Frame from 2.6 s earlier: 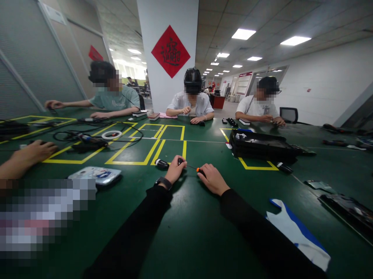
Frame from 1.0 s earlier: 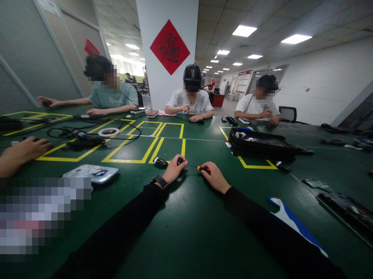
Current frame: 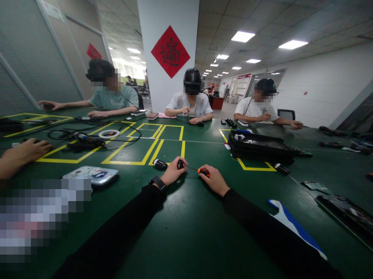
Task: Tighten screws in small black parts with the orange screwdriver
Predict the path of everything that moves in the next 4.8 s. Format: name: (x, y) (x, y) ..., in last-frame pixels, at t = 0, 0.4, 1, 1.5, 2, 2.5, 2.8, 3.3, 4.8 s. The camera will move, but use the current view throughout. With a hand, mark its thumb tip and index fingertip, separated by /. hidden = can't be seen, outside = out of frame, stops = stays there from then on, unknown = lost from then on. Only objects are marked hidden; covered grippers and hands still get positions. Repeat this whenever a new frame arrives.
orange and black screwdriver: (200, 171) (201, 171) (202, 171) (202, 172) (207, 170) (217, 169) (217, 169) (207, 167) (194, 177)
small black part: (180, 164) (180, 163) (180, 164) (180, 164) (180, 163) (183, 161) (183, 162) (184, 163) (291, 179)
left hand: (186, 168)/(186, 163) (185, 167)/(186, 163) (189, 170)/(186, 164) (189, 168)/(186, 165) (185, 166)/(184, 161) (183, 159)/(185, 156) (182, 159)/(184, 156) (183, 160)/(183, 157) (208, 197)/(214, 194)
right hand: (201, 175)/(200, 171) (202, 174)/(201, 171) (204, 175)/(202, 172) (204, 175)/(202, 172) (208, 173)/(209, 173) (190, 182)/(193, 179) (190, 186)/(191, 181) (209, 172)/(210, 171) (287, 182)/(291, 176)

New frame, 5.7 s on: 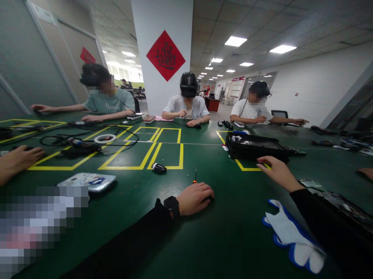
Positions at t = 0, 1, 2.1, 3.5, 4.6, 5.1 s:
left hand: (210, 202)/(216, 199) (208, 202)/(214, 196) (208, 201)/(214, 198) (208, 201)/(214, 198) (190, 184)/(190, 182) (173, 174)/(170, 170)
right hand: (258, 167)/(259, 161) (224, 161)/(223, 162) (284, 172)/(283, 171) (281, 176)/(283, 172) (265, 157)/(266, 153) (193, 211)/(188, 198)

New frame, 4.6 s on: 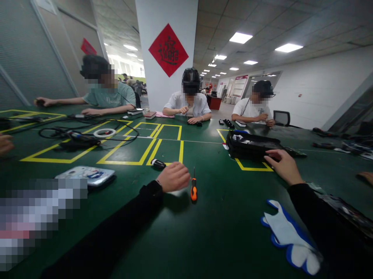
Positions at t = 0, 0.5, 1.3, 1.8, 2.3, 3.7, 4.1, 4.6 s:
orange and black screwdriver: (194, 187) (194, 187) (204, 175) stops
small black part: (159, 164) (164, 166) (186, 166) (183, 170) (181, 166) (182, 169) stops
left hand: (189, 181)/(189, 180) (172, 171)/(170, 167) (188, 166)/(190, 164) (182, 161)/(188, 161) (186, 165)/(186, 162) (187, 169)/(187, 166) stops
right hand: (266, 157)/(267, 153) (191, 209)/(187, 195) (208, 176)/(202, 181) (205, 179)/(201, 182) (205, 180)/(204, 176) (206, 181)/(203, 175) (208, 177)/(203, 179) (207, 178)/(204, 176)

